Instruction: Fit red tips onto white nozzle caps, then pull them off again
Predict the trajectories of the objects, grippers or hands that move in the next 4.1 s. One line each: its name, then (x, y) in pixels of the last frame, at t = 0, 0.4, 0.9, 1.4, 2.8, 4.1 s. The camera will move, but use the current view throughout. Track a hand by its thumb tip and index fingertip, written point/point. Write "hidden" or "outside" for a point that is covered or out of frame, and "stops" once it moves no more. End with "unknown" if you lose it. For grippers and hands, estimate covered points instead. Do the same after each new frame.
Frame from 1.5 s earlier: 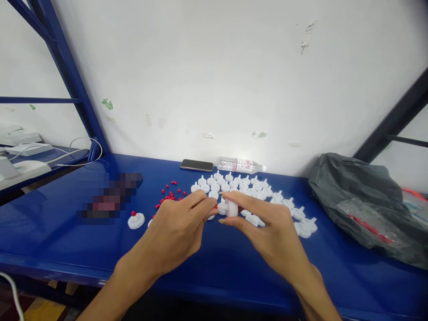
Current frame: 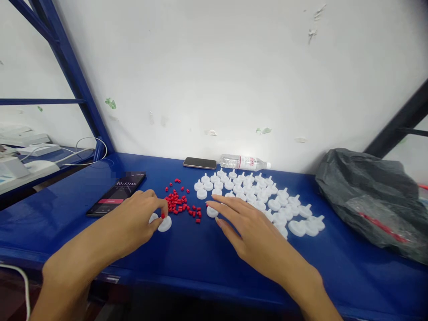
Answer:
white nozzle cap: (165, 224) (157, 222) (147, 219) stops
small red tip: (163, 216) (156, 215) (147, 213) stops
white nozzle cap: (212, 211) (211, 216) (211, 227) (215, 230) (215, 229) (221, 207)
left hand: (160, 215)/(165, 219) (187, 217)/(197, 216) (193, 223)/(198, 229) (196, 221)/(196, 228) (209, 222)/(212, 231) (211, 209)/(207, 218)
right hand: (221, 220)/(205, 204) (223, 223)/(204, 217) (218, 237)/(210, 225) (219, 237)/(215, 232) (214, 235)/(216, 233) (216, 220)/(214, 196)

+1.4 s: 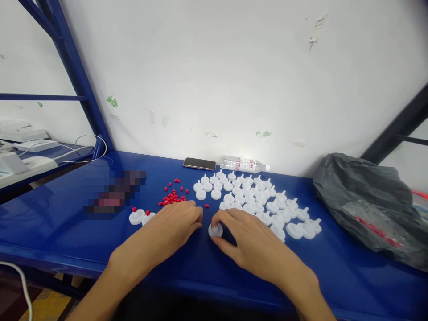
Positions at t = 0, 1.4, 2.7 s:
white nozzle cap: (215, 230) (215, 230) (222, 209)
left hand: (196, 221)/(195, 228) (209, 223)/(212, 231) (211, 210)/(207, 219)
right hand: (219, 237)/(214, 233) (214, 236)/(216, 234) (216, 220)/(214, 197)

